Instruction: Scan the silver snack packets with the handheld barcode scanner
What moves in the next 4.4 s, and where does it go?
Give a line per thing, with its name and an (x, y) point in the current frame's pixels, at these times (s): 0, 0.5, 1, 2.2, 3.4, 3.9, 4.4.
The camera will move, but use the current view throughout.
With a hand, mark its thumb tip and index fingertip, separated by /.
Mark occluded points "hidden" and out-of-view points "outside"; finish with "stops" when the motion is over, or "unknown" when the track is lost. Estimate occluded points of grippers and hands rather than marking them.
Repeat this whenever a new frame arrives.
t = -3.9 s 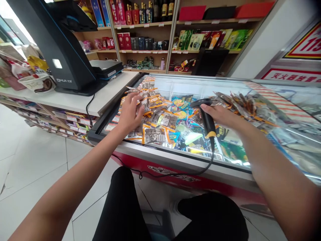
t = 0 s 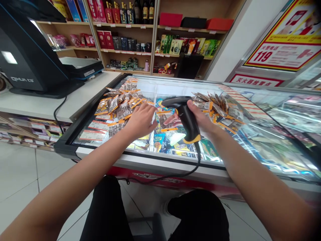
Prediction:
black and yellow barcode scanner: (185, 116) (186, 115) (187, 115) (186, 114) (187, 116) (192, 115) (191, 118)
silver snack packet with orange edges: hidden (144, 108) (163, 120) (169, 119) hidden hidden hidden
silver snack packet with orange edges: hidden hidden hidden hidden (162, 123) (157, 117) (157, 118)
left hand: (155, 120)/(158, 113) (143, 121)/(152, 116) (154, 125)/(161, 120) (161, 127)/(164, 121) (151, 128)/(160, 122) (152, 125)/(152, 119) (152, 126)/(153, 118)
right hand: (185, 98)/(171, 119) (181, 101)/(179, 117) (181, 101)/(183, 115) (185, 96)/(172, 117) (180, 102)/(178, 117) (187, 93)/(181, 118) (183, 95)/(179, 121)

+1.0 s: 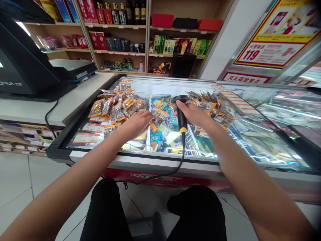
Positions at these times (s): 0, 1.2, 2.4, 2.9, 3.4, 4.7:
silver snack packet with orange edges: hidden hidden (157, 123) (152, 117) (152, 117) hidden
left hand: (150, 125)/(156, 120) (156, 126)/(159, 120) (147, 128)/(155, 122) (148, 125)/(148, 119) (148, 126)/(149, 118) (139, 117)/(136, 113)
right hand: (174, 100)/(177, 113) (177, 96)/(167, 116) (173, 101)/(172, 116) (179, 92)/(174, 117) (175, 94)/(174, 119) (167, 106)/(174, 117)

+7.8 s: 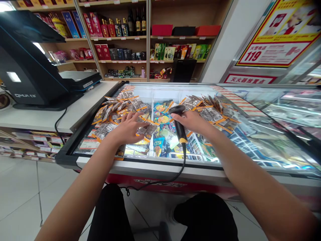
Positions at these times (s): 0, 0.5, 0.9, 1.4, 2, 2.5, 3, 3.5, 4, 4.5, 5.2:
black and yellow barcode scanner: (179, 123) (186, 116) (177, 122) (174, 126) (182, 122) (179, 125) (181, 124) (168, 135) (179, 125) (179, 124) (178, 129)
silver snack packet with orange edges: (148, 129) (158, 127) (159, 127) (164, 126) hidden hidden hidden hidden hidden hidden hidden
silver snack packet with orange edges: hidden hidden hidden hidden (156, 135) (156, 132) (157, 132) (154, 133) (202, 154) stops
left hand: (143, 134)/(149, 126) (159, 132)/(154, 118) (159, 132)/(154, 114) (137, 122)/(139, 120) (157, 138)/(158, 124) (160, 137)/(156, 118) (161, 136)/(156, 118) (145, 121)/(144, 112) (150, 121)/(144, 114) (150, 123)/(152, 117) (151, 126)/(154, 121)
right hand: (170, 113)/(178, 122) (182, 93)/(178, 119) (171, 103)/(170, 125) (166, 115)/(166, 131) (176, 104)/(175, 125) (170, 106)/(173, 127) (172, 105)/(174, 128) (161, 125)/(158, 136) (168, 115)/(179, 127) (169, 115)/(183, 125) (169, 110)/(170, 134)

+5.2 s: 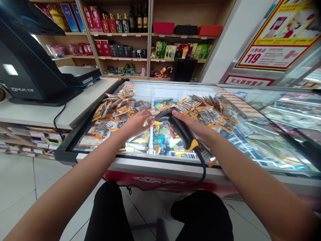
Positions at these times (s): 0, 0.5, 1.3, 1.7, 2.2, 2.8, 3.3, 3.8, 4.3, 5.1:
black and yellow barcode scanner: (180, 127) (177, 124) (177, 125) (180, 121) (185, 118) (180, 121) (178, 123) (178, 123) (179, 123) (185, 126)
silver snack packet with orange edges: (156, 118) (164, 124) (170, 129) hidden hidden hidden hidden hidden hidden hidden
silver snack packet with orange edges: hidden hidden hidden (155, 122) (159, 124) (161, 124) (168, 124) hidden hidden hidden
left hand: (151, 124)/(155, 120) (154, 126)/(160, 118) (141, 119)/(137, 114) (152, 129)/(159, 123) (154, 130)/(155, 116) (157, 130)/(157, 114) (136, 122)/(136, 121) (151, 129)/(159, 125) (149, 133)/(153, 127) (149, 133)/(152, 117)
right hand: (172, 108)/(171, 132) (172, 111)/(168, 129) (168, 114)/(168, 126) (172, 110)/(173, 121) (182, 99)/(174, 123) (177, 103)/(171, 127) (169, 112)/(166, 123) (169, 112)/(168, 124) (170, 113)/(171, 124) (178, 107)/(179, 131)

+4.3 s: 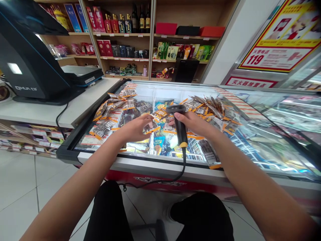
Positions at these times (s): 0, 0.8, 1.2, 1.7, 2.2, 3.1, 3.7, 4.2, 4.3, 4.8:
black and yellow barcode scanner: (180, 124) (187, 127) (192, 112) (185, 117) (187, 125) (176, 125) (173, 128) (179, 107) (179, 102) (172, 116)
silver snack packet with orange edges: (150, 126) (150, 125) (167, 130) (166, 130) (166, 130) (164, 131) stops
left hand: (150, 133)/(154, 128) (150, 134)/(154, 117) (168, 141)/(169, 125) (162, 123)/(162, 118) (150, 109)/(152, 104) (148, 110)/(151, 104) (117, 140)/(113, 116) (148, 122)/(137, 110) (151, 120)/(141, 110) (152, 126)/(148, 111)
right hand: (172, 113)/(172, 124) (180, 108)/(181, 132) (196, 91)/(185, 115) (187, 100)/(179, 120) (186, 108)/(180, 127) (176, 115)/(165, 126) (166, 119)/(162, 127) (174, 98)/(173, 107) (177, 95)/(173, 103) (163, 105)/(164, 115)

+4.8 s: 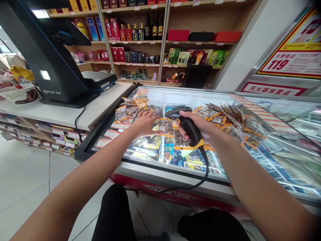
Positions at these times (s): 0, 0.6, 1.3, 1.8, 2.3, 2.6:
black and yellow barcode scanner: (188, 125) (185, 123) (187, 123) (186, 132) (187, 133) (184, 130)
silver snack packet with orange edges: hidden (146, 117) (157, 123) stops
left hand: (164, 133)/(160, 117) (151, 124)/(151, 116) (155, 130)/(157, 121) (156, 130)/(156, 119) (157, 130)/(157, 120) (158, 130)/(159, 120)
right hand: (178, 112)/(178, 124) (179, 108)/(176, 121) (176, 111)/(178, 120) (172, 117)/(174, 129) (173, 117)/(177, 130) (173, 114)/(174, 127)

